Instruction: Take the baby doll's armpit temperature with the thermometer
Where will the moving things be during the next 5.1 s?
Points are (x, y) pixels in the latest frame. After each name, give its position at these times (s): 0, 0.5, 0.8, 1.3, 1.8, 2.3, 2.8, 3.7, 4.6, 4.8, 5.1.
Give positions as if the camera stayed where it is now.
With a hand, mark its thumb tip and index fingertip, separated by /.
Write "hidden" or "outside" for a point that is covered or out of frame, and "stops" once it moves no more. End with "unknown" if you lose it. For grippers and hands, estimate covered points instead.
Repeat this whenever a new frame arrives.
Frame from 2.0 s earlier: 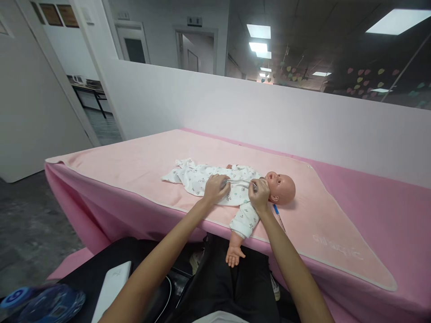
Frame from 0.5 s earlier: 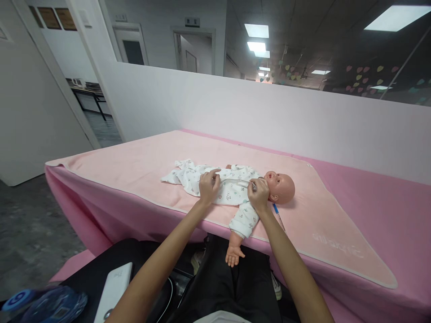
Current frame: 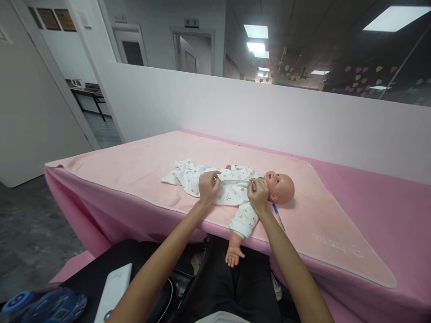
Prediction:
thermometer stick with blue cap: (278, 216) (278, 216) (278, 216) (278, 216) (287, 207) (256, 171) hidden hidden hidden hidden hidden
left hand: (216, 179)/(221, 176) (212, 175)/(218, 173) (214, 175)/(220, 171) (252, 185)/(255, 183) (240, 169)/(240, 172) (245, 156)/(246, 158) (247, 159)/(246, 162) (239, 165)/(238, 164) (248, 170)/(238, 172) stops
right hand: (252, 183)/(249, 184) (252, 182)/(249, 180) (268, 193)/(267, 190) (285, 231)/(284, 231) (302, 219)/(299, 219) (266, 173)/(262, 176) (248, 166)/(251, 164) (276, 173)/(272, 170) (293, 178)/(277, 180) (299, 179)/(289, 178) (289, 176)/(274, 179)

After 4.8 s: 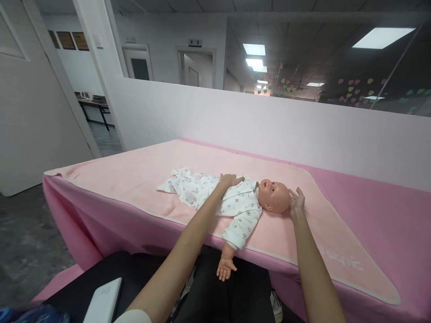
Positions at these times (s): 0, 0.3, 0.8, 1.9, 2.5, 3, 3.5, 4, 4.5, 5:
left hand: (244, 178)/(235, 181) (244, 178)/(234, 180) (243, 178)/(234, 179) (244, 178)/(234, 179) (243, 178)/(234, 179) (243, 178)/(235, 179) (243, 177)/(235, 179) (251, 185)/(252, 182) unknown
right hand: (296, 186)/(286, 186) (285, 183)/(270, 187) (294, 184)/(287, 182) (287, 184)/(279, 185) stops

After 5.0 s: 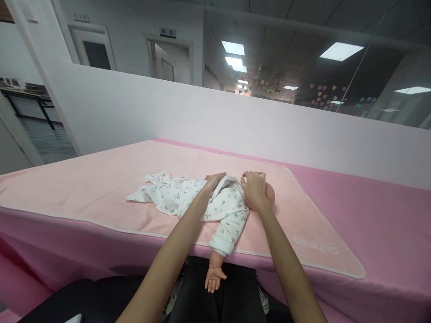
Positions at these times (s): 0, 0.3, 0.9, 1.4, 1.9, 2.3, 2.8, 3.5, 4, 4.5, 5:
thermometer stick with blue cap: hidden hidden (251, 150) (248, 156) (258, 199) (269, 224) stops
left hand: (222, 185)/(224, 179) (229, 174)/(226, 179) (240, 189)/(241, 191) (240, 190)/(240, 190) (239, 189)/(240, 188) (238, 184)/(239, 184) (232, 179)/(233, 177) (235, 189)/(238, 187) stops
right hand: (243, 179)/(241, 181) (239, 180)/(237, 183) (278, 155)/(275, 157) (275, 159)/(274, 153) (275, 202)/(276, 198) (286, 230)/(282, 227) (238, 192)/(230, 190) stops

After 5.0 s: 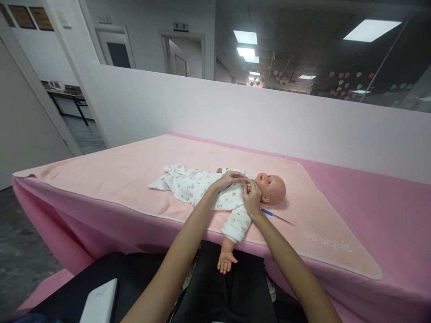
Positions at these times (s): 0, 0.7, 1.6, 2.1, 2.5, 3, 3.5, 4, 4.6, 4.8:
left hand: (244, 182)/(248, 178) (243, 186)/(248, 178) (240, 190)/(243, 174) (225, 184)/(229, 182) (225, 184)/(229, 181) (230, 186)/(230, 184) stops
right hand: (246, 184)/(242, 180) (249, 184)/(244, 183) (248, 184)/(242, 179) (231, 183)/(230, 185) (234, 185)/(231, 185) stops

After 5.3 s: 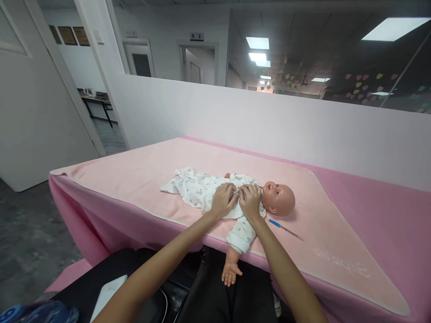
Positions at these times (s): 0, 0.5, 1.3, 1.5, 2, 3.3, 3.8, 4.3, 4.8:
left hand: (237, 193)/(236, 192) (236, 193)/(237, 191) (228, 202)/(234, 192) (224, 199)/(229, 190) (220, 192)/(224, 190) (224, 197)/(228, 193) (224, 196)/(227, 192) (222, 196)/(224, 194) (223, 196)/(225, 196)
right hand: (242, 190)/(238, 190) (243, 190)/(240, 190) (239, 195)/(234, 195) (231, 196)/(229, 196) (230, 196)/(229, 192) stops

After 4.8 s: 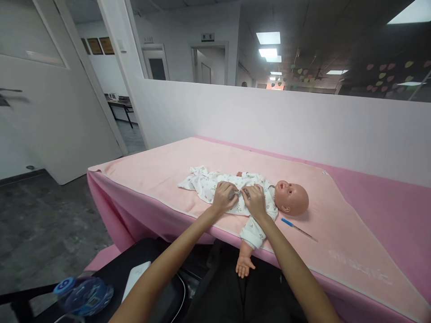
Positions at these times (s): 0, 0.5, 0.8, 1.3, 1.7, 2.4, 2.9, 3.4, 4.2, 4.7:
thermometer stick with blue cap: (298, 230) (298, 230) (298, 230) (298, 230) (298, 230) (298, 230) (295, 226) (302, 226) (286, 223) (257, 213)
left hand: (235, 194)/(237, 193) (238, 193)/(238, 193) (237, 194)/(240, 193) (237, 193)/(238, 194) (226, 182)/(223, 190) (225, 182)/(223, 180) (234, 187)/(237, 188) (265, 189)/(269, 189) (265, 192)/(269, 190) (267, 194)/(268, 192)
right hand: (243, 190)/(242, 193) (244, 190)/(243, 191) (244, 190)/(242, 191) (244, 190)/(243, 192) (247, 188)/(246, 189) (250, 188)/(248, 187) (297, 224)/(293, 222) (308, 225)/(306, 227) (282, 211)/(288, 228) (273, 173)/(271, 192)

